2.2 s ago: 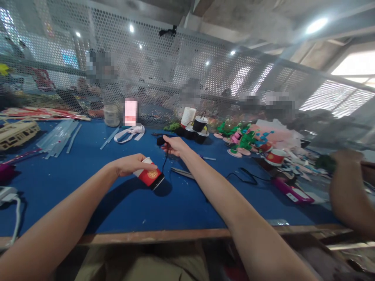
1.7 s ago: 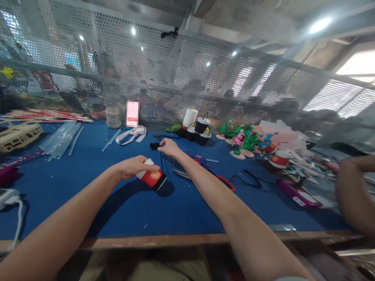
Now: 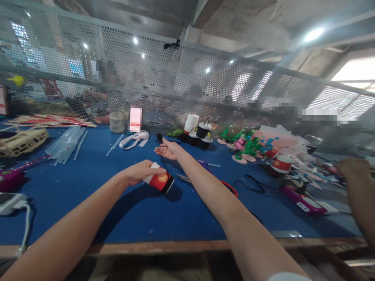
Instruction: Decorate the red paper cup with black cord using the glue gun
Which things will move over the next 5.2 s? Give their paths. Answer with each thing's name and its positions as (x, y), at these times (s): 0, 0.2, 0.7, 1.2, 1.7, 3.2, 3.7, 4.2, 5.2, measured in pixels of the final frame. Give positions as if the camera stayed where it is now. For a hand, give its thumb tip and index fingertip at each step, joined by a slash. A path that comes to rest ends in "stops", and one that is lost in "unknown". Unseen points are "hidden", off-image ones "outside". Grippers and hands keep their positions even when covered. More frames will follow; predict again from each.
red paper cup: (160, 180) (160, 180) (159, 177) (162, 169) (165, 171) (161, 172) stops
blue glue gun: (203, 165) (203, 165) (203, 165) (196, 157) (187, 148) (195, 169) stops
left hand: (169, 175)/(164, 177) (169, 176)/(163, 178) (168, 170)/(161, 175) (168, 164)/(161, 168) (169, 170)/(166, 174) (167, 165)/(157, 172) stops
right hand: (164, 137)/(159, 144) (169, 141)/(167, 144) (189, 153)/(191, 158) unknown

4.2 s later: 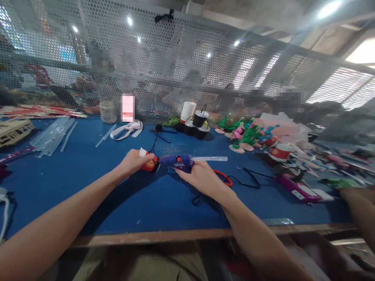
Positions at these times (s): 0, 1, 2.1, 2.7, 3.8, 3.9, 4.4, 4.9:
left hand: (156, 156)/(144, 162) (155, 157)/(145, 164) (155, 159)/(149, 165) (156, 159)/(148, 166) (155, 158)/(148, 165) (155, 158)/(149, 165) (156, 160)/(150, 165) (157, 162)/(152, 168)
right hand: (177, 169)/(181, 176) (177, 169)/(183, 176) (177, 168)/(187, 175) (178, 166)/(186, 172) (178, 170)/(188, 178) (178, 171)/(186, 178) (179, 169)/(188, 176) (179, 165)/(191, 174)

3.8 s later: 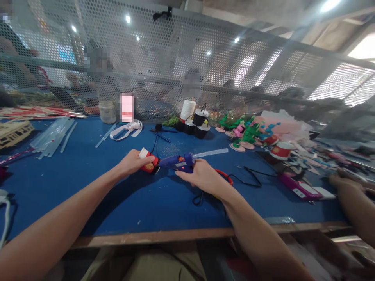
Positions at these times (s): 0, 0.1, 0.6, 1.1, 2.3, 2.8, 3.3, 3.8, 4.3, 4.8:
red paper cup: (150, 162) (150, 163) (150, 162) (152, 163) (152, 160) (155, 162) (158, 165) (156, 164) (158, 166) (159, 164)
black cord: (158, 130) (158, 130) (158, 130) (158, 130) (158, 130) (157, 131) (160, 133) (167, 138) stops
blue glue gun: (179, 162) (179, 162) (182, 161) (182, 156) (188, 149) (197, 151) stops
left hand: (155, 158)/(148, 165) (155, 158)/(149, 165) (156, 160)/(150, 165) (157, 162)/(152, 168) (156, 159)/(148, 165) (159, 163)/(149, 170) (164, 167)/(153, 174) (163, 161)/(154, 167) (165, 162)/(154, 169) (165, 164)/(153, 171)
right hand: (178, 170)/(188, 178) (178, 170)/(186, 178) (179, 168)/(188, 176) (179, 165)/(191, 173) (187, 148)/(191, 153) (152, 146)/(155, 153) (153, 151)/(156, 156) (168, 142)/(172, 146) (170, 143)/(175, 148) (168, 145)/(173, 150)

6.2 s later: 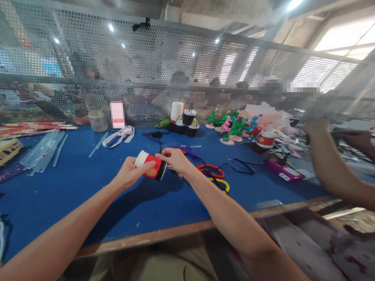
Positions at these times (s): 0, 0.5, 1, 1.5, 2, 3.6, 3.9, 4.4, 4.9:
red paper cup: (151, 166) (151, 166) (149, 159) (146, 165) (150, 168) (148, 167) (144, 162) (143, 166) (143, 167)
blue glue gun: (187, 151) (187, 151) (187, 151) (187, 151) (187, 151) (181, 149) (177, 143) (172, 161) (171, 163)
left hand: (158, 166)/(151, 171) (157, 166)/(151, 171) (154, 164)/(151, 168) (151, 156)/(150, 163) (156, 165)/(151, 170) (151, 161)/(146, 169) (148, 157)/(144, 166) (147, 158)/(143, 166) (148, 159)/(140, 167)
right hand: (153, 154)/(161, 158) (152, 155)/(160, 160) (159, 148)/(165, 160) (159, 160)/(162, 166) (164, 153)/(160, 150) (184, 153)/(183, 146) (177, 153)/(179, 151) (167, 169)/(173, 175) (167, 172)/(175, 179)

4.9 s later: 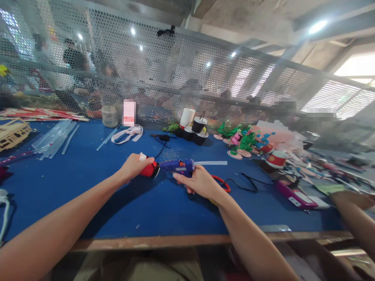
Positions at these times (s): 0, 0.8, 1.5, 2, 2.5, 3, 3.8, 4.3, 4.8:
blue glue gun: (179, 167) (181, 168) (184, 166) (183, 166) (180, 169) (181, 168) (185, 165) (186, 160) (193, 152)
right hand: (174, 176)/(181, 184) (175, 176)/(183, 184) (176, 174)/(185, 184) (176, 175)/(185, 184) (175, 178)/(183, 186) (175, 177)/(184, 185) (176, 172)/(185, 182) (180, 168)/(182, 176) (186, 157)/(189, 163)

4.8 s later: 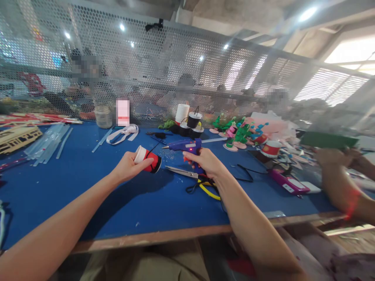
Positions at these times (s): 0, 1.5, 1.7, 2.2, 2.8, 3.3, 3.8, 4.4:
red paper cup: (149, 161) (155, 169) (154, 167) (154, 169) (155, 167) (155, 165) (153, 164) (152, 163)
black cord: (159, 137) (165, 154) (168, 153) (169, 153) (165, 147) (163, 144) stops
blue glue gun: (187, 148) (194, 153) stops
left hand: (153, 161)/(141, 168) (160, 168)/(148, 175) (159, 163)/(150, 171) (160, 163)/(150, 171) (162, 166)/(150, 173) (163, 165)/(151, 172) (159, 161)/(154, 167) (158, 159)/(156, 164)
right hand: (182, 153)/(185, 159) (164, 146)/(165, 152) (169, 142)/(169, 149) (172, 141)/(173, 149) (166, 147)/(168, 155) (164, 151)/(167, 158) (158, 155)/(164, 162) (163, 162)/(162, 163)

